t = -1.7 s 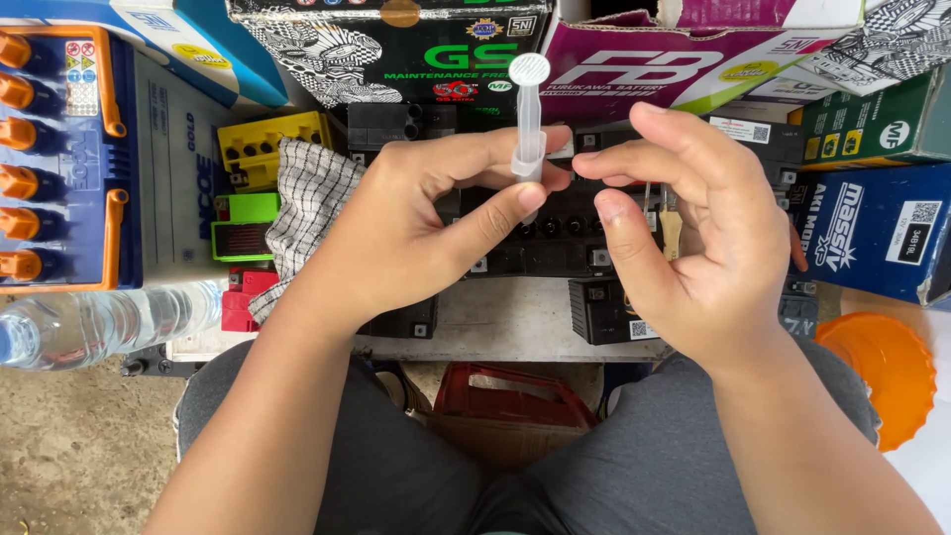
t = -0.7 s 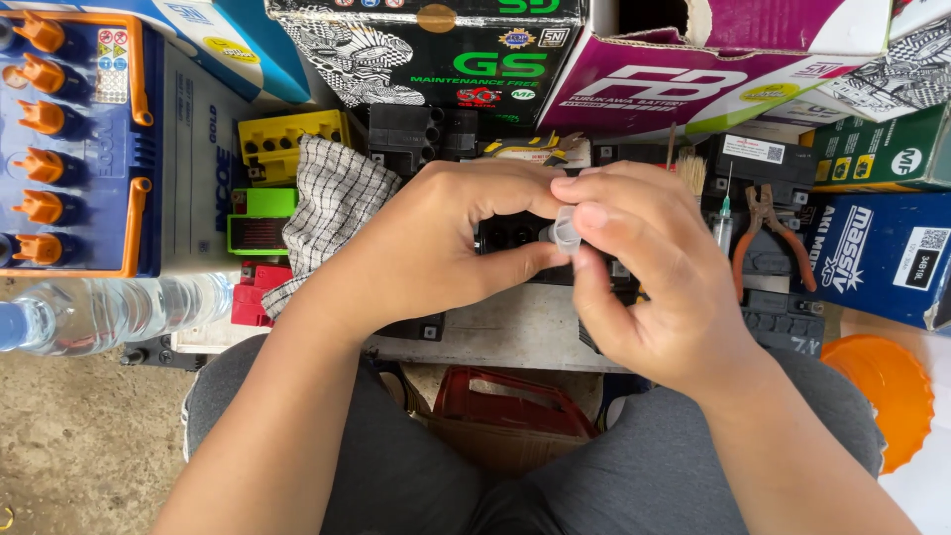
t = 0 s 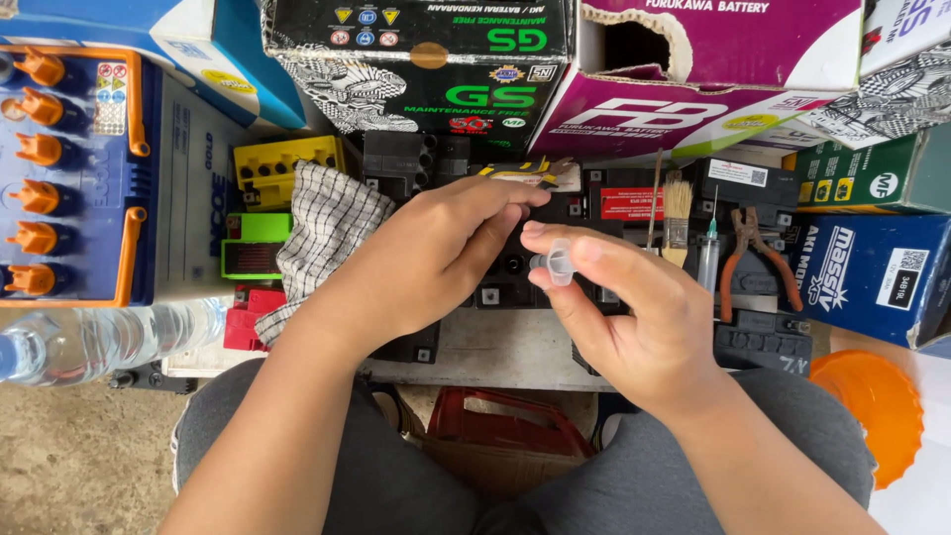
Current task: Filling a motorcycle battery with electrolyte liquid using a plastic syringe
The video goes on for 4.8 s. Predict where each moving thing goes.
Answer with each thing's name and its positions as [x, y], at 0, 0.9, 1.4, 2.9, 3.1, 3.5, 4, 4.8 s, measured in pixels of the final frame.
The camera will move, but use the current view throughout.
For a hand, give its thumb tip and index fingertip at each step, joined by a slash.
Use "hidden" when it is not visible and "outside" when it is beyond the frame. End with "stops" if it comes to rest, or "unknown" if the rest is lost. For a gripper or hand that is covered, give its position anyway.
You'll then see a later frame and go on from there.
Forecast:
clear plastic syringe: [556, 263] [554, 268] [550, 272] [695, 207] [686, 213] [642, 229] [592, 247] [575, 255]
left hand: [516, 215]/[545, 200] [516, 224]/[538, 205] [515, 225]/[537, 207] [525, 331]/[551, 220] [523, 331]/[553, 224] [525, 326]/[539, 211] [524, 326]/[541, 209] [562, 285]/[592, 240]
right hand: [548, 279]/[577, 243] [547, 272]/[561, 253] [542, 277]/[557, 259] [721, 202]/[740, 138] [708, 212]/[718, 147] [660, 227]/[668, 168] [589, 258]/[580, 213] [587, 254]/[552, 222]

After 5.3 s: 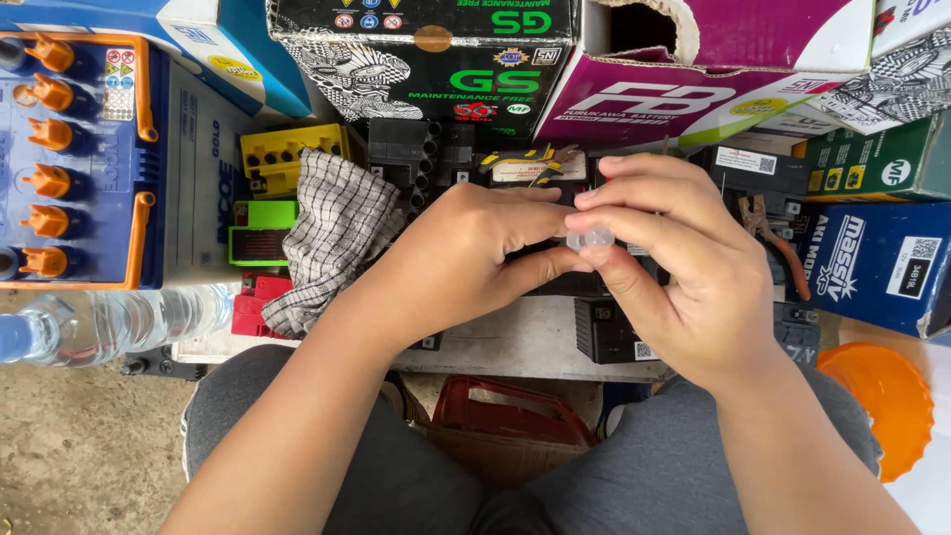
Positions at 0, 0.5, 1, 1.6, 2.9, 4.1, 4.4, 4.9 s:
clear plastic syringe: [588, 238] [588, 240] [588, 240] [606, 241] [643, 207] [580, 228] [573, 234] [565, 239]
left hand: [581, 262]/[587, 251] [590, 266]/[593, 251] [584, 267]/[581, 258] [585, 273]/[599, 247] [513, 206]/[565, 159] [518, 207]/[564, 165] stops
right hand: [593, 240]/[575, 217] [591, 244]/[577, 219] [594, 245]/[577, 220] [616, 239]/[600, 216] [612, 244]/[644, 158] [581, 243]/[612, 186] [572, 243]/[593, 201] [566, 245]/[575, 208]

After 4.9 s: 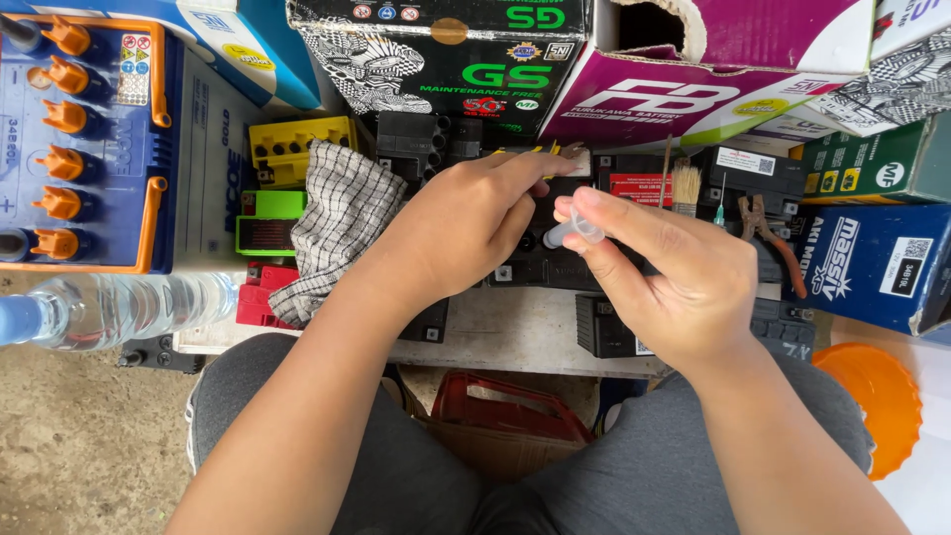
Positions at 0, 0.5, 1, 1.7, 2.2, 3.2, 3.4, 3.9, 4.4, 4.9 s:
clear plastic syringe: [575, 229] [571, 235] [571, 240] [788, 306] outside [862, 436] [865, 432] [858, 418] [854, 411] [861, 417]
left hand: [523, 202]/[574, 164] [532, 199]/[576, 163] [532, 199]/[576, 164] [614, 257]/[669, 246] outside [821, 447]/[831, 428] [837, 450]/[848, 431] [823, 434]/[832, 422] [824, 435]/[820, 425] [837, 437]/[830, 429]
right hand: [575, 235]/[587, 198] [570, 238]/[586, 208] [567, 242]/[579, 220] [781, 313]/[778, 312] outside [851, 439]/[921, 436] [846, 434]/[909, 426] [828, 429]/[896, 413] [833, 433]/[872, 412] [843, 440]/[876, 422]

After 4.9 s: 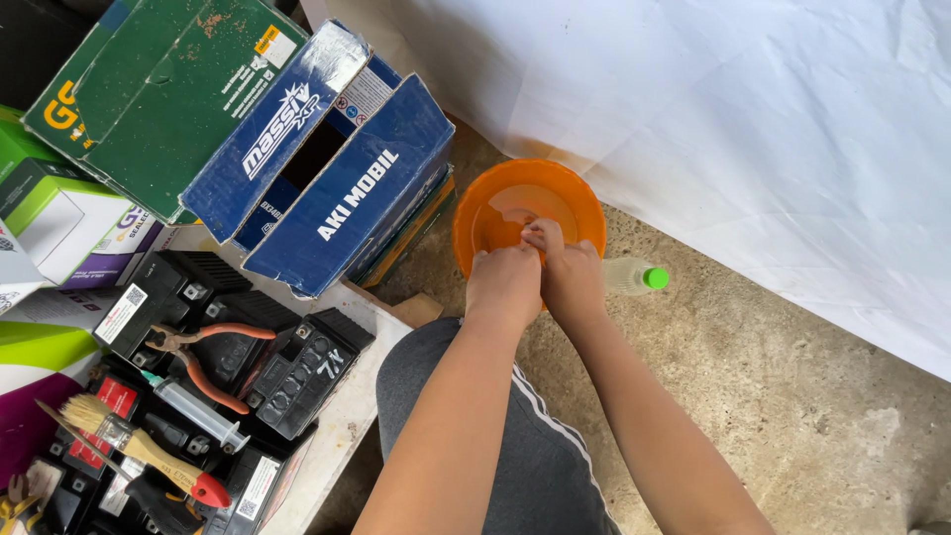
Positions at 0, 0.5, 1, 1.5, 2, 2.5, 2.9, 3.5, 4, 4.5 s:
clear plastic syringe: [528, 238] [524, 248] [522, 252] [513, 260] [502, 272] [435, 334] [273, 505] outside outside outside
left hand: [522, 284]/[527, 271] [518, 296]/[521, 271] [514, 305]/[516, 291] [509, 312]/[510, 317] [488, 338]/[484, 336] [387, 483]/[359, 429] outside outside outside outside
right hand: [550, 258]/[536, 230] [529, 256]/[540, 247] [523, 255]/[541, 246] [522, 262]/[519, 245] [509, 280]/[500, 274] [436, 340]/[431, 330] [263, 510]/[246, 495] outside outside outside

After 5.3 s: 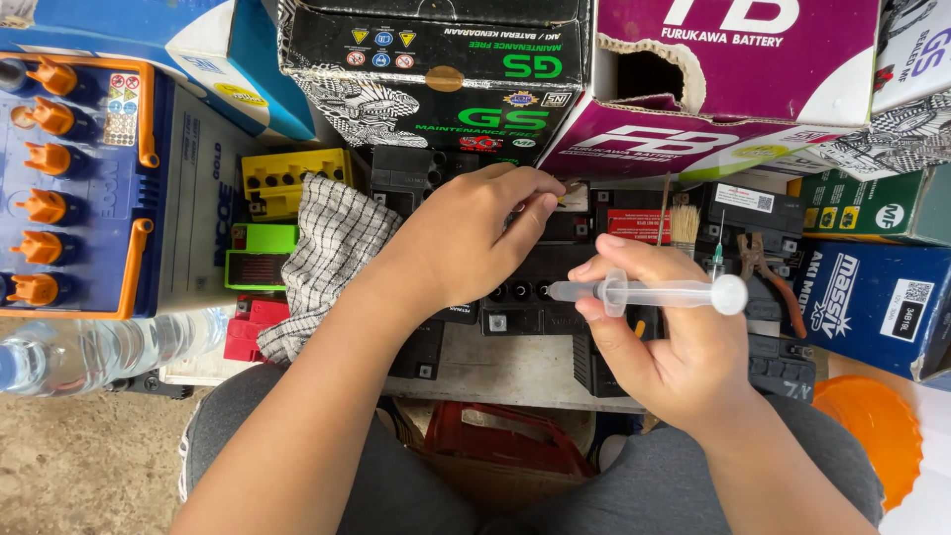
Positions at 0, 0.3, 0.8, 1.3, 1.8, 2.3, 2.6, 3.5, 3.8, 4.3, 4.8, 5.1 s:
clear plastic syringe: [642, 293] [636, 297] [635, 295] [623, 307] [615, 297] [607, 289] [609, 295] [605, 294] [602, 295] [600, 295] stops
right hand: [589, 299]/[603, 246] [584, 305]/[594, 252] [589, 299]/[594, 252] [574, 308]/[584, 265] [573, 310]/[689, 245] [572, 308]/[677, 265] [579, 312]/[664, 279] [589, 313]/[665, 288] [587, 312]/[663, 287] [586, 310]/[661, 289] [585, 310]/[661, 287] [583, 309]/[646, 275]

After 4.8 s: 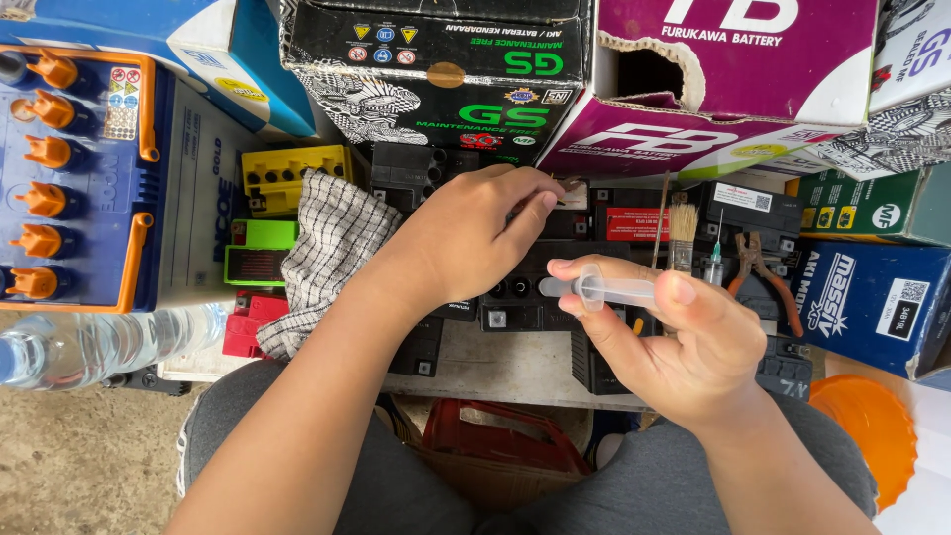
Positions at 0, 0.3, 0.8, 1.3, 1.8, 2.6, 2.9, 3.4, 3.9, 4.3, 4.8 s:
clear plastic syringe: [600, 290] [595, 286] [584, 289] [583, 286] [581, 286] [577, 285] [573, 285] stops
right hand: [585, 305]/[662, 281] [584, 304]/[648, 268] [569, 298]/[616, 268] [567, 294]/[638, 260] [574, 295]/[620, 270] [578, 298]/[605, 264] [578, 294]/[599, 270] [580, 293]/[590, 271] [581, 292]/[587, 272] [572, 291]/[588, 258] [560, 292]/[583, 260]

